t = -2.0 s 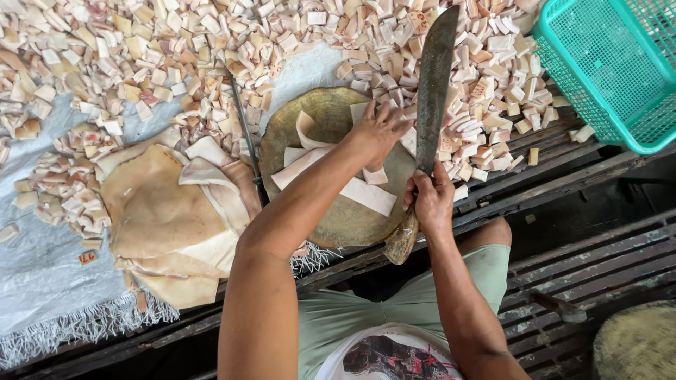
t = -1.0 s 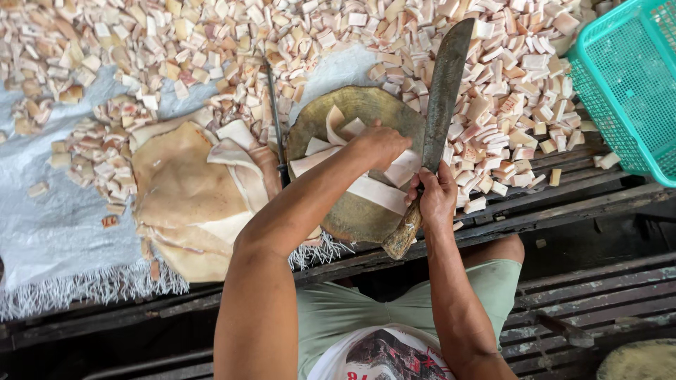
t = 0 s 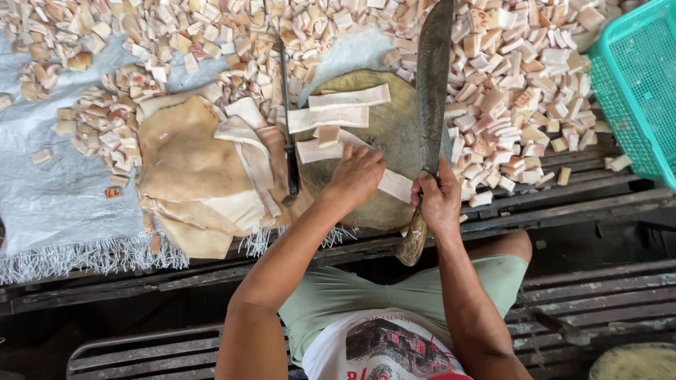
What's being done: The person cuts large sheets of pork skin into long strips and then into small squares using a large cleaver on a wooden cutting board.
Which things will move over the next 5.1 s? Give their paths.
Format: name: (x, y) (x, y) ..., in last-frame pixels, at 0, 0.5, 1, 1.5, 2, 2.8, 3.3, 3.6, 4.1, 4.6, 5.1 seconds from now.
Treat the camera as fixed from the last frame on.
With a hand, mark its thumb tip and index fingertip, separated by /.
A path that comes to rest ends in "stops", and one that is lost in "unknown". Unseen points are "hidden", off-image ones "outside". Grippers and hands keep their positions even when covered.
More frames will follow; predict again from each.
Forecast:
large cleaver with wooden handle: (431, 125) (422, 182) (459, 161) (483, 159) (476, 166) (428, 206) (423, 202) (435, 202) (468, 171) (464, 186) (484, 168)
pale pork skin strip: (389, 183) (392, 196) (386, 201) (400, 195) (404, 193) (408, 191) (404, 192) (399, 196) hidden hidden hidden
curved pork skin strip: (322, 151) (322, 151) (322, 151) (322, 151) (322, 151) (322, 151) (322, 151) (322, 151) (320, 152) (413, 181) (405, 195)
left hand: (369, 176)/(377, 169) (380, 213)/(377, 191) (356, 228)/(358, 205) (367, 216)/(377, 204) (373, 215)/(386, 205) (382, 208)/(396, 199) (381, 209)/(393, 200) (381, 193)/(387, 187) (346, 172)/(329, 158) (390, 203)/(395, 190) (368, 215)/(378, 202)
right hand: (424, 172)/(419, 155) (442, 246)/(448, 211) (466, 254)/(486, 237) (485, 262)/(508, 244) (486, 265)/(506, 239) (455, 266)/(453, 232) (450, 276)/(453, 244) (461, 280)/(468, 245) (480, 234)/(489, 204) (475, 255)/(486, 225) (491, 258)/(514, 245)

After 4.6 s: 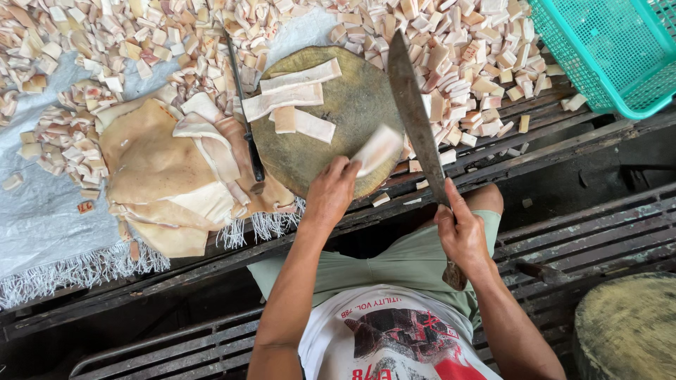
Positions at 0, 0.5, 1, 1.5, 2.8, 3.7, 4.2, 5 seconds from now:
large cleaver with wooden handle: (425, 148) (433, 123) (444, 113) (444, 118) (384, 177) (430, 133) (408, 145) (396, 159)
curved pork skin strip: (375, 151) (371, 166) (370, 166) (370, 165) (369, 167) hidden hidden hidden
pale pork skin strip: (312, 126) (312, 126) (312, 126) (312, 126) (312, 126) (319, 126) (374, 159) (372, 171)
left hand: (355, 176)/(358, 162) (336, 191)/(343, 177) (337, 189)/(348, 176) (343, 185)/(352, 174) (350, 182)/(358, 175) (313, 131)/(322, 114) (378, 158)/(379, 149) (369, 188)/(360, 166)
right hand: (445, 213)/(451, 183) (453, 212)/(468, 193) (459, 216)/(476, 190) (462, 216)/(478, 194) (423, 238)/(414, 206) (447, 190)/(452, 161) (430, 206)/(433, 173) (430, 219)/(429, 187)

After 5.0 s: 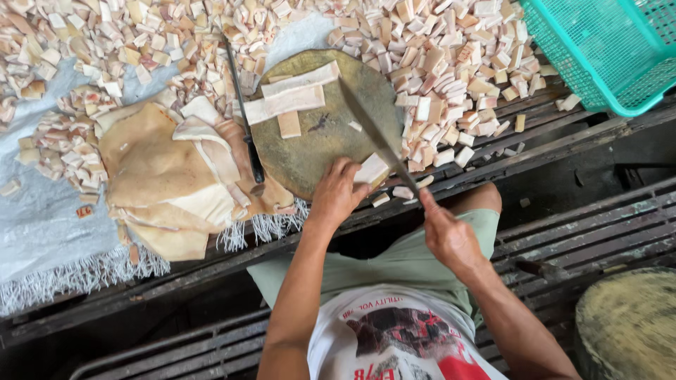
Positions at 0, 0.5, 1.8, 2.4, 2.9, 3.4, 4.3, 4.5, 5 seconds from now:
large cleaver with wooden handle: (393, 158) (381, 169) (400, 141) (370, 172) (406, 133) (395, 137) (398, 151) (400, 141) (390, 160)
pale pork skin strip: (370, 171) (360, 176) (353, 180) hidden hidden hidden hidden hidden hidden
long pale pork skin strip: (284, 102) (284, 102) (284, 102) (284, 102) (284, 102) (286, 105) (364, 160) (365, 168) (356, 179)
left hand: (367, 187)/(358, 166) (338, 202)/(341, 188) (341, 197)/(343, 189) (330, 189)/(335, 175) (297, 128)/(289, 100) (289, 122)/(258, 82) (345, 186)/(356, 167) (338, 196)/(349, 178) (341, 205)/(346, 185)
right hand: (427, 217)/(426, 185) (419, 224)/(412, 194) (441, 230)/(448, 204) (419, 237)/(414, 209) (433, 185)/(431, 155) (413, 180)/(414, 152) (424, 205)/(426, 175) (437, 211)/(436, 179) (428, 220)/(424, 189)

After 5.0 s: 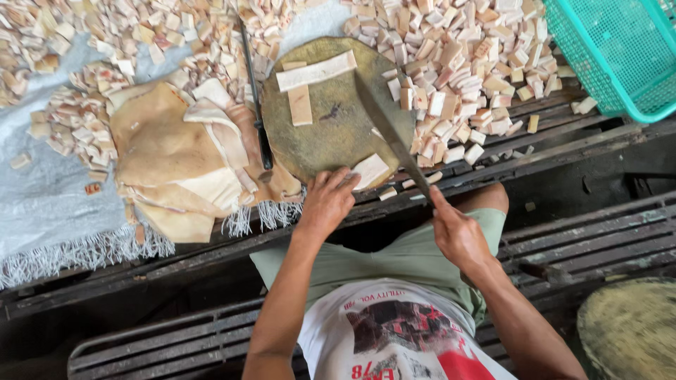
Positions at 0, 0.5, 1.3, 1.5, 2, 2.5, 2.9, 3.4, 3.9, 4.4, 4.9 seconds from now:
large cleaver with wooden handle: (402, 154) (391, 154) (417, 122) (383, 165) (379, 171) (372, 175) (378, 185) (437, 121) (404, 155) (426, 130) (409, 149)
tan pork skin strip: (300, 102) (300, 102) (300, 102) (300, 102) (300, 102) (300, 102) (300, 102) (304, 93) (351, 130) (367, 172) (362, 172)
left hand: (350, 197)/(356, 177) (353, 197)/(350, 176) (343, 201)/(347, 184) (349, 198)/(352, 184) (350, 194)/(354, 181) (353, 192)/(353, 183) (312, 163)/(308, 159) (317, 112)/(282, 91) (339, 163)/(344, 147) (359, 201)/(353, 177) (355, 192)/(350, 171)
right hand: (438, 217)/(436, 185) (428, 212)/(424, 184) (440, 215)/(454, 190) (422, 221)/(414, 190) (420, 226)/(410, 195) (416, 233)/(404, 202) (428, 239)/(416, 208) (454, 174)/(459, 147) (432, 207)/(429, 177) (452, 215)/(465, 187) (446, 221)/(449, 190)

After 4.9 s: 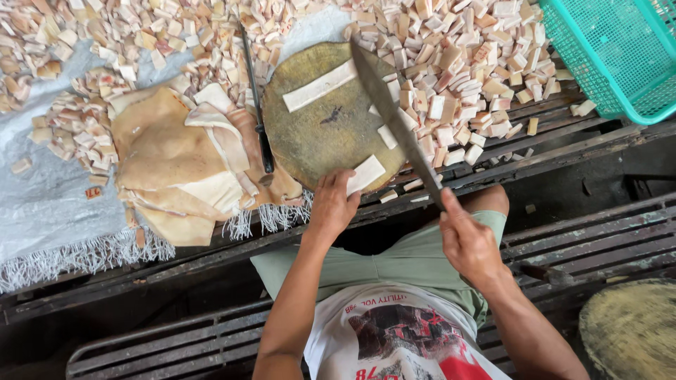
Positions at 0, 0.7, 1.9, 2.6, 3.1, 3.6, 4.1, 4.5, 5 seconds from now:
large cleaver with wooden handle: (411, 150) (404, 144) (375, 180) (425, 132) (426, 152) (420, 135) (412, 139) (434, 131) (424, 134)
long pale pork skin strip: (320, 87) (320, 87) (320, 87) (331, 78) (382, 138) (379, 171) (372, 174) (367, 173) (363, 173)
left hand: (357, 193)/(352, 172) (364, 189)/(354, 165) (356, 195)/(345, 180) (326, 103)/(314, 71) (370, 161)/(367, 144) (357, 199)/(351, 171) (357, 194)/(351, 175) (359, 188)/(353, 171) (363, 186)/(353, 166)
right hand: (448, 222)/(451, 192) (433, 219)/(439, 196) (419, 232)/(407, 204) (457, 185)/(453, 161) (445, 197)/(449, 168) (444, 210)/(454, 186) (442, 216)/(448, 189) (456, 218)/(467, 192) (456, 221)/(463, 195)

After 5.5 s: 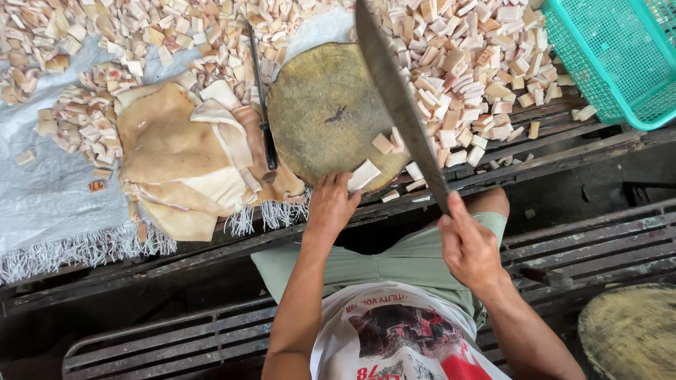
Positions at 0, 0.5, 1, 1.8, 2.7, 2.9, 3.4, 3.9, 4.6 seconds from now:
large cleaver with wooden handle: (417, 142) (416, 146) (394, 173) (462, 100) (228, 160) (232, 159) (277, 142) (420, 108) (454, 133)
large pork skin sheet: (172, 137) (172, 137) (172, 137) (172, 137) (156, 158) (160, 158) (168, 137) (357, 131) (380, 118)
left hand: (358, 192)/(349, 175) (363, 194)/(347, 178) (359, 189)/(349, 179) (428, 133)/(430, 93) (199, 188)/(182, 166) (202, 183)/(187, 162) (166, 148)/(154, 135) (302, 94)/(307, 83) (371, 128)/(360, 97)
right hand: (448, 225)/(459, 197) (448, 228)/(457, 197) (434, 240)/(434, 208) (476, 159)/(482, 128) (260, 184)/(249, 162) (260, 183)/(251, 159) (302, 175)/(293, 147) (433, 164)/(443, 124) (461, 174)/(467, 148)

